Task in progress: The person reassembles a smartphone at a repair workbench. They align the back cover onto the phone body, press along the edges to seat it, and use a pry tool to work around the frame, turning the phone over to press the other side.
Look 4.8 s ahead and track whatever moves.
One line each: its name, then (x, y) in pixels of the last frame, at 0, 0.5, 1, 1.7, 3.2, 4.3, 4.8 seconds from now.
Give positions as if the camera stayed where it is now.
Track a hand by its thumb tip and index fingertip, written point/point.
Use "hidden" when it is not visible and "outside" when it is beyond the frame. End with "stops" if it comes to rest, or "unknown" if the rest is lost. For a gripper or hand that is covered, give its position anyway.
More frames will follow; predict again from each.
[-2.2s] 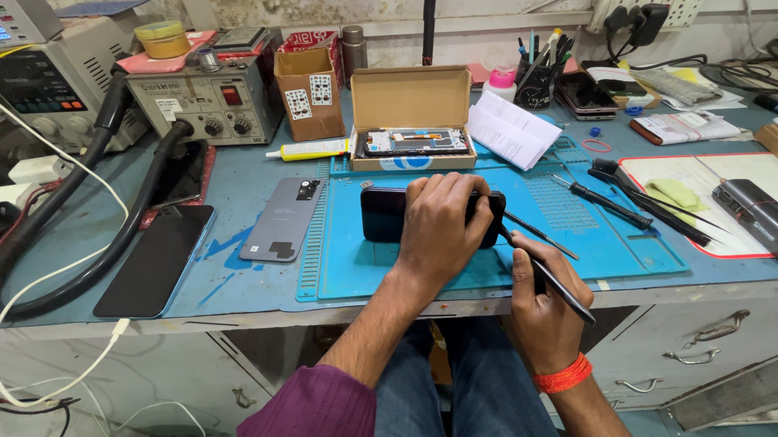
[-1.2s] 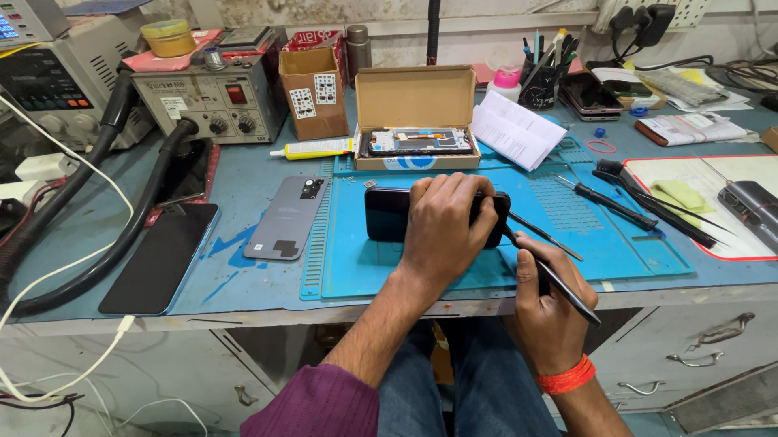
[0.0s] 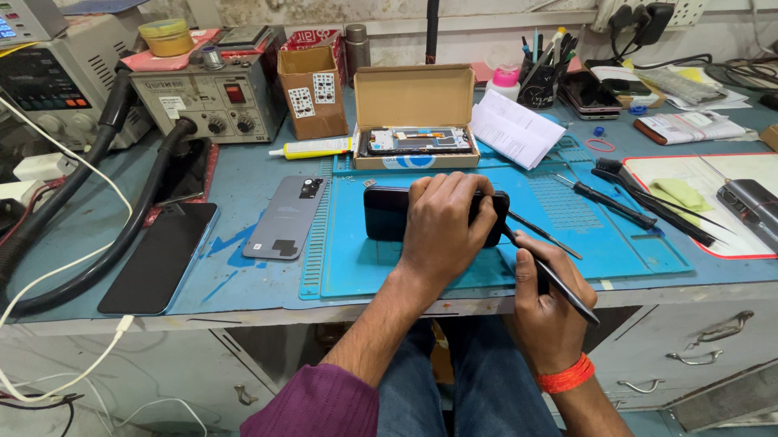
black pry tool: (551, 276) (551, 277) (551, 277) (551, 276) (668, 198) hidden (590, 238)
left hand: (491, 200)/(487, 195) (490, 200)/(486, 195) (490, 200)/(486, 196) (491, 200)/(487, 197) (490, 202)/(488, 198) (478, 223)/(488, 212) (498, 240)/(491, 227)
right hand: (522, 249)/(521, 239) (522, 249)/(521, 239) (522, 250)/(521, 239) (521, 250)/(522, 239) (643, 189)/(617, 202) (514, 234)/(498, 226) (509, 241)/(494, 226)

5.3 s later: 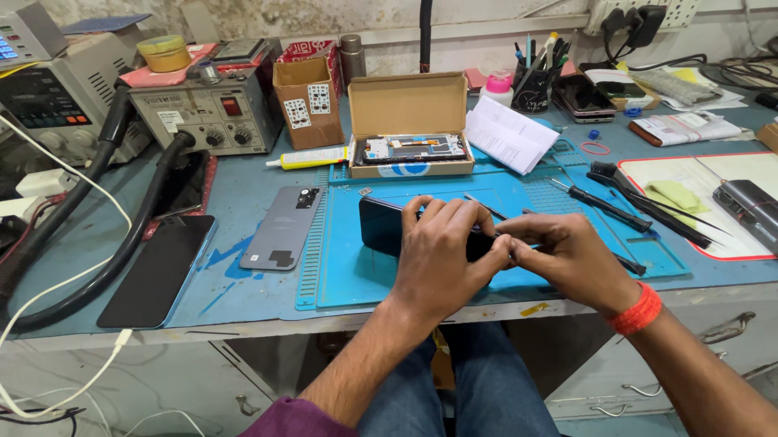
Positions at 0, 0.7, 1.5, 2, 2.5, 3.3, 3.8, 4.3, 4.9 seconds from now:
black smartphone: (430, 239) (431, 239) (460, 189) (468, 187) (465, 195) (451, 203) stops
left hand: (509, 245)/(485, 234) (507, 246)/(484, 235) (496, 227)/(488, 153) (519, 204)/(483, 140) (513, 204)/(477, 155) (495, 193)/(451, 152) stops
right hand: (510, 248)/(495, 234) (504, 281)/(493, 259) (510, 190)/(500, 182) (500, 173)/(491, 164) (498, 182)/(464, 148) (502, 173)/(468, 154) (489, 185)/(474, 154) (492, 186)/(465, 156) (496, 188)/(460, 152)

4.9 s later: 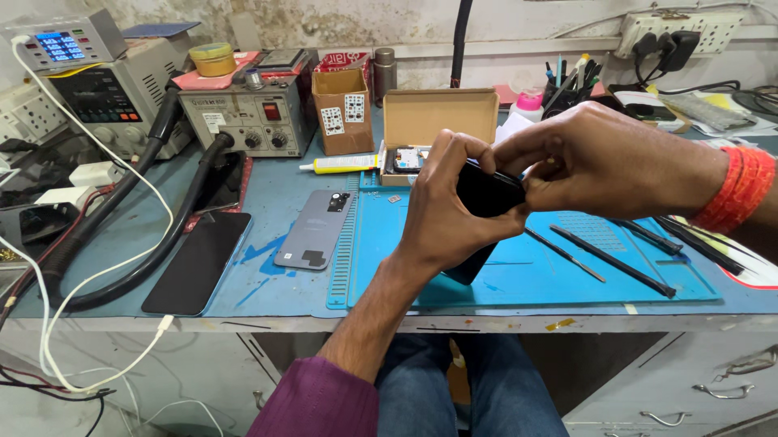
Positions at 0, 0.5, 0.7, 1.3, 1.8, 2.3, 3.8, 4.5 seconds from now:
black smartphone: (478, 218) (472, 219) (468, 222) (477, 232) (480, 230) (482, 231) (469, 230) (468, 231)
left hand: (522, 209)/(487, 167) (509, 204)/(472, 165) (502, 196)/(462, 163) (502, 205)/(482, 174) (500, 199)/(485, 172) (500, 190)/(485, 173) (494, 172)/(470, 166) (490, 177)/(465, 169)
right hand: (525, 202)/(490, 166) (517, 191)/(479, 168) (519, 167)/(489, 160) (517, 193)/(500, 179) (516, 194)/(503, 166) (519, 199)/(500, 169) (513, 188)/(495, 177) (495, 214)/(490, 194)

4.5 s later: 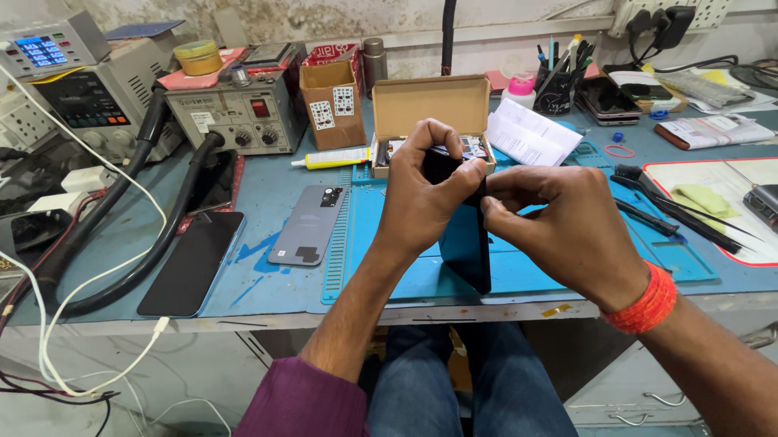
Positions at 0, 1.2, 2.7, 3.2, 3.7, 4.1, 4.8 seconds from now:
left hand: (481, 165)/(456, 158) (493, 162)/(470, 156) (477, 165)/(454, 158) (488, 168)/(465, 162) (491, 169)/(467, 162) (487, 163)/(465, 156) (464, 156)/(447, 153)
right hand: (488, 202)/(482, 182) (503, 203)/(492, 171) (486, 230)/(483, 205) (495, 226)/(491, 198) (503, 226)/(493, 198) (500, 226)/(496, 200) (482, 243)/(480, 226)

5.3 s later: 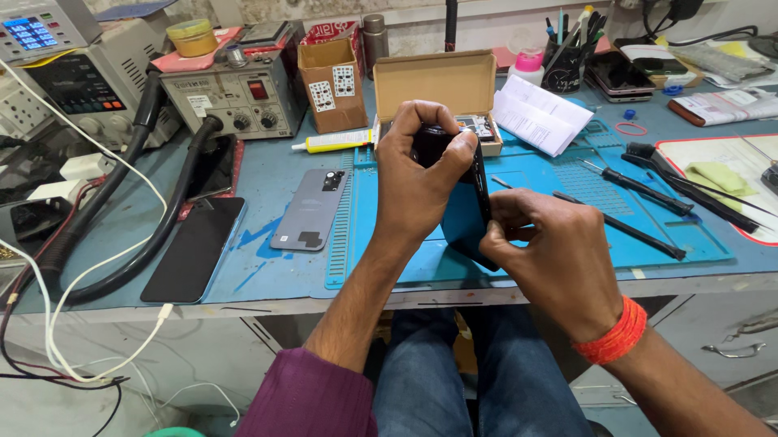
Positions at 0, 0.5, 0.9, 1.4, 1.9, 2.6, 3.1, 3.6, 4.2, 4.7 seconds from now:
right hand: (491, 227)/(488, 201) (494, 223)/(487, 197) (495, 222)/(488, 198) (494, 222)/(488, 200) (493, 250)/(489, 228) (490, 253)/(486, 229) (490, 249)/(482, 225) (492, 247)/(487, 232) (491, 265)/(488, 245) (491, 257)/(490, 239)

